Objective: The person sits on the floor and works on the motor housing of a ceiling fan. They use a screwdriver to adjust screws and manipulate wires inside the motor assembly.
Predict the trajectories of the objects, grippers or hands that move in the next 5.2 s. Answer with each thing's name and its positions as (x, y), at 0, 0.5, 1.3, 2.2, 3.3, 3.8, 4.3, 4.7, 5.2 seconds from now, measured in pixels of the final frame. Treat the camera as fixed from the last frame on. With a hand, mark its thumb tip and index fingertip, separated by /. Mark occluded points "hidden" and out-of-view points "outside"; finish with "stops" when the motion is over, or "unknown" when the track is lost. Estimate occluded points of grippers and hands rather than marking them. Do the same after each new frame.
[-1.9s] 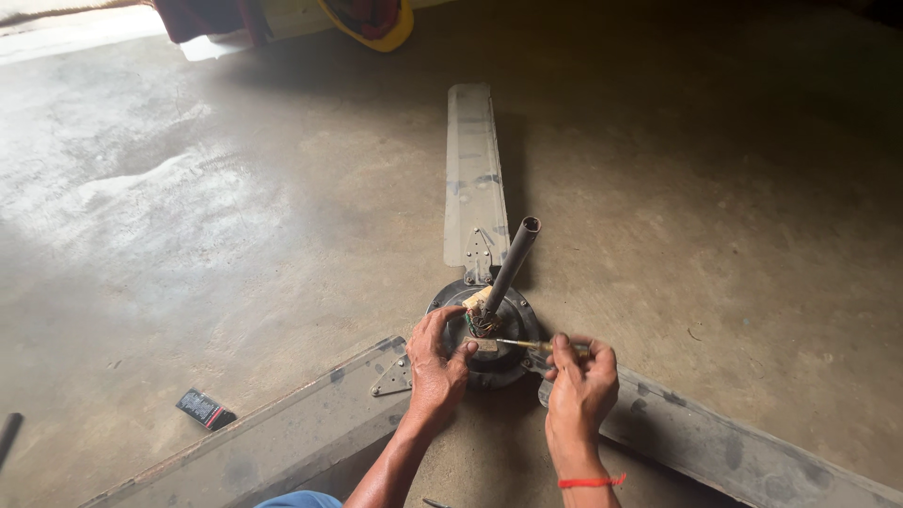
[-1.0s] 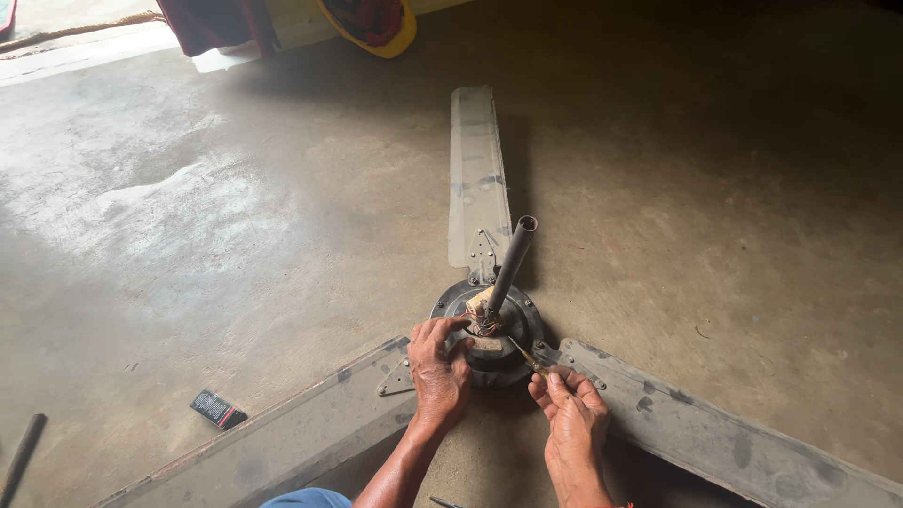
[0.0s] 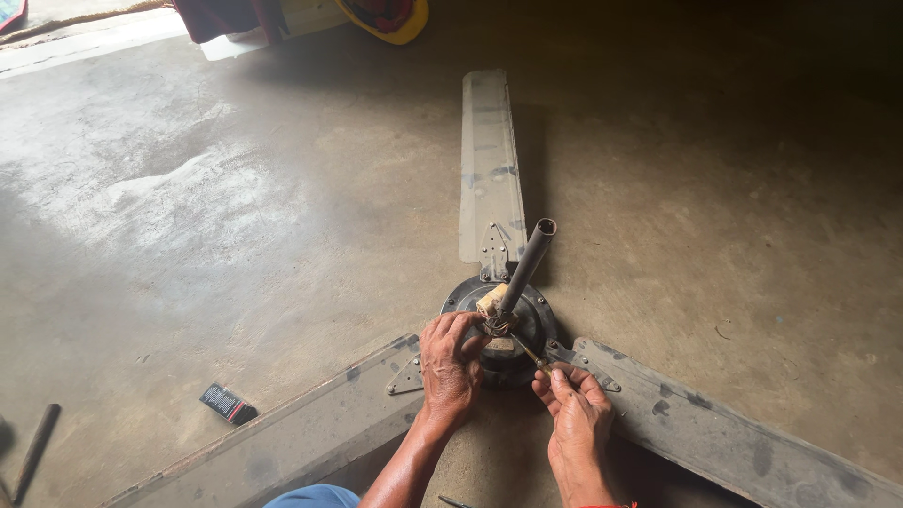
left hand: (481, 343)/(482, 319) (481, 341)/(481, 321) (485, 343)/(477, 312) (482, 345)/(479, 324) (480, 339)/(470, 307) (501, 355)/(504, 311) (501, 360)/(501, 309) (497, 357)/(483, 303) (504, 344)/(488, 298)

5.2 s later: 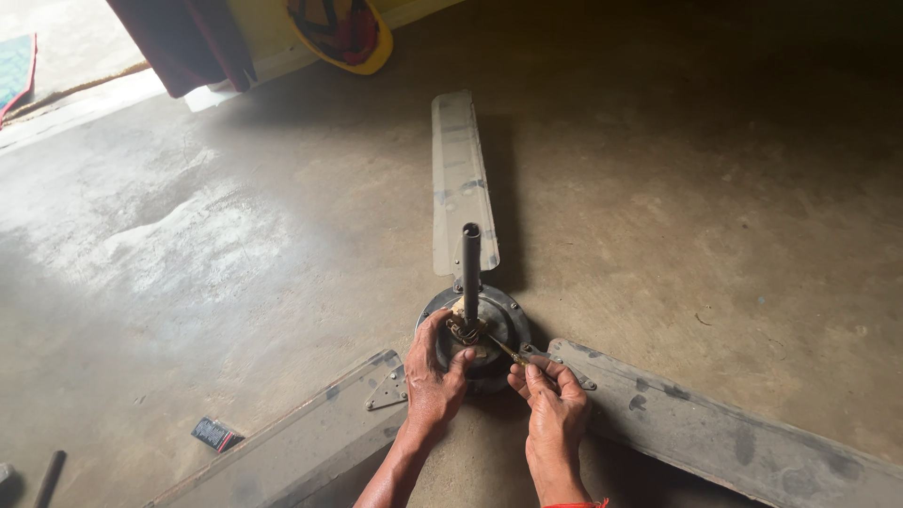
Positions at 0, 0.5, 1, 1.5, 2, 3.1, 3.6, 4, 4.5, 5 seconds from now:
small screwdriver with yellowish handle: (521, 361) (519, 355) (518, 357) (518, 358) (511, 353) (501, 354) (495, 348) stops
left hand: (469, 352)/(449, 308) (467, 342)/(455, 299) (462, 338)/(452, 299) (463, 339)/(453, 300) (471, 328)/(470, 301) stops
right hand: (531, 365)/(527, 360) (530, 361)/(528, 355) (531, 361)/(527, 356) (531, 362)/(527, 357) (523, 350)/(511, 349) (498, 357)/(497, 349) (498, 342)/(491, 350) (494, 345)/(493, 348) (494, 353)/(497, 342) (497, 345)/(489, 360)

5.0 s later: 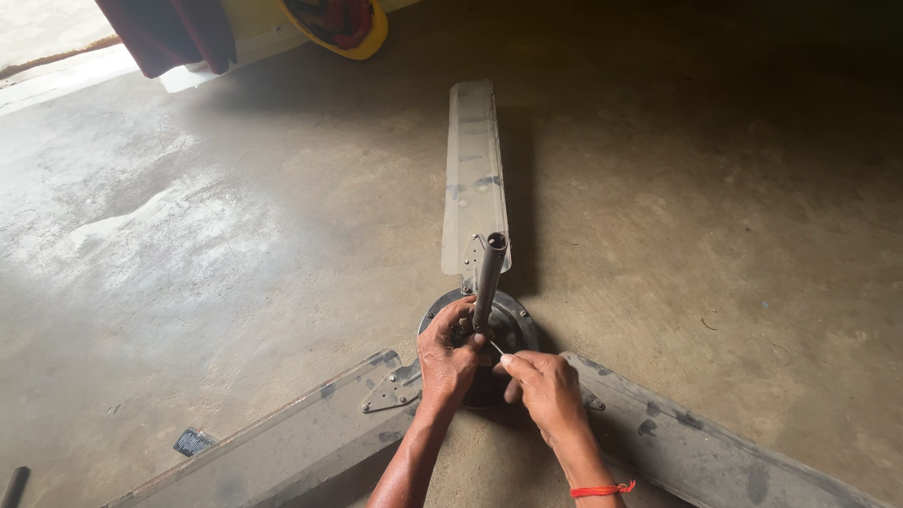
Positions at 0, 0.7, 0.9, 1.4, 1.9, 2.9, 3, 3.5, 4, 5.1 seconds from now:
left hand: (480, 339)/(478, 305) (480, 340)/(479, 307) (481, 341)/(480, 306) (481, 339)/(478, 308) (481, 341)/(478, 307) (482, 343)/(479, 310) (482, 343)/(479, 309) (486, 340)/(480, 311) (483, 342)/(480, 312) (473, 361)/(478, 306)
right hand: (507, 354)/(497, 369) (513, 348)/(496, 367) (512, 359)/(509, 362) (511, 353)/(493, 369) (510, 361)/(513, 367) (511, 361)/(513, 365) (510, 360)/(515, 365) (508, 359)/(510, 365) stops

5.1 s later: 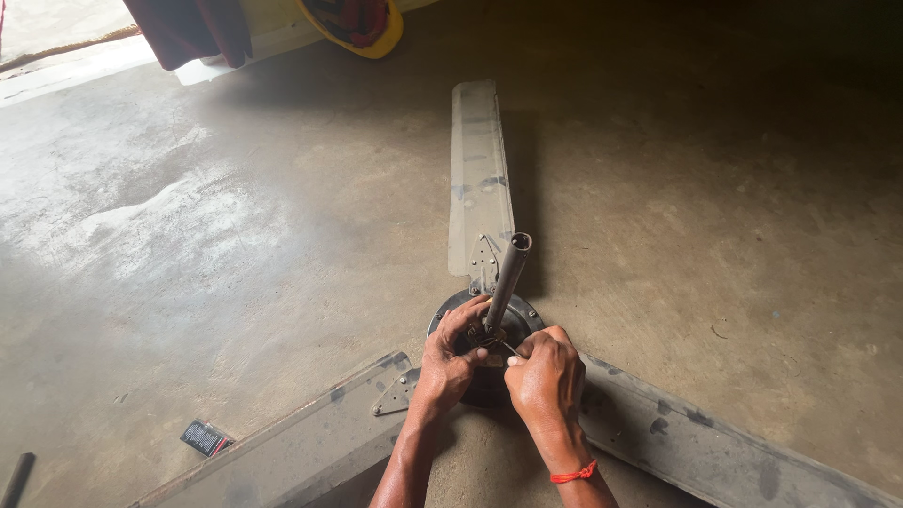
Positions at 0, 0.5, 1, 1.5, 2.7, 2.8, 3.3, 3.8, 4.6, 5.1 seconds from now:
left hand: (486, 358)/(492, 303) (476, 341)/(461, 318) (472, 344)/(450, 320) (465, 343)/(442, 318) (468, 350)/(470, 333) (471, 350)/(472, 330) (474, 355)/(477, 326) (469, 351)/(473, 331) (462, 344)/(448, 312) (459, 345)/(433, 302)
right hand: (514, 357)/(523, 357) (535, 348)/(538, 344) (525, 358)/(525, 356) (525, 359)/(528, 359) (525, 357)/(531, 355) (526, 357)/(531, 356) (525, 358)/(529, 357) (525, 357)/(529, 357) (498, 347)/(505, 337) (491, 351)/(497, 340)

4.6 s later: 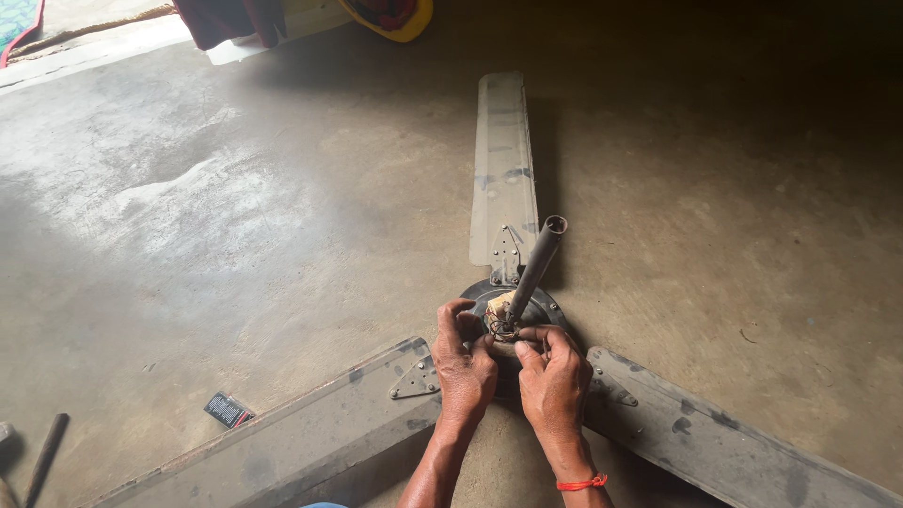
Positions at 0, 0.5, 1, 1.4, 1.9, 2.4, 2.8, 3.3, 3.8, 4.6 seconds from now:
left hand: (482, 340)/(470, 307) (480, 340)/(454, 295) (482, 337)/(454, 292) (481, 340)/(456, 292) (484, 337)/(460, 295) (486, 337)/(460, 296) (486, 338)/(461, 302) (485, 339)/(492, 335) stops

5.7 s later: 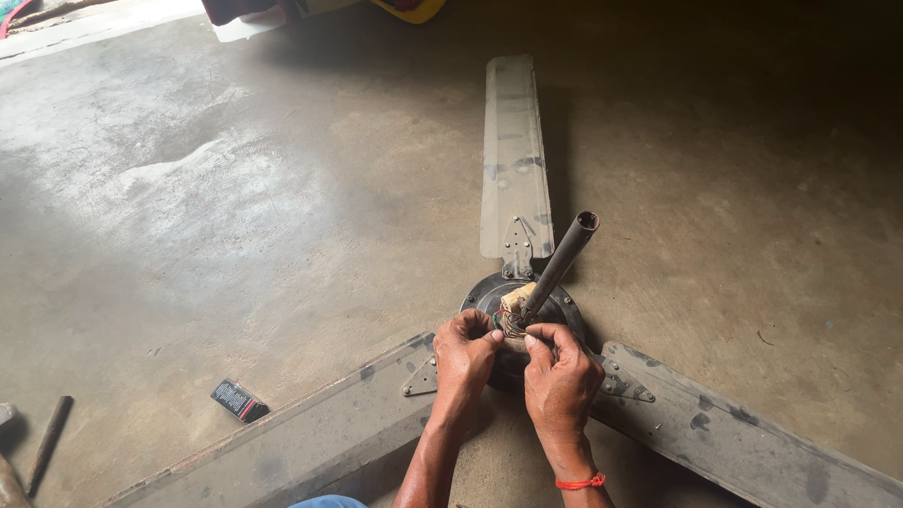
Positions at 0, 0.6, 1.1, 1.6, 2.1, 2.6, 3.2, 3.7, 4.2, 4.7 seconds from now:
right hand: (533, 335)/(535, 333) (529, 350)/(530, 344) (501, 426)/(499, 415) (513, 448)/(493, 418) (509, 444)/(492, 418) (502, 446)/(493, 419) (499, 453)/(493, 423) (512, 361)/(509, 348) (508, 341)/(513, 335) (512, 338)/(515, 338)

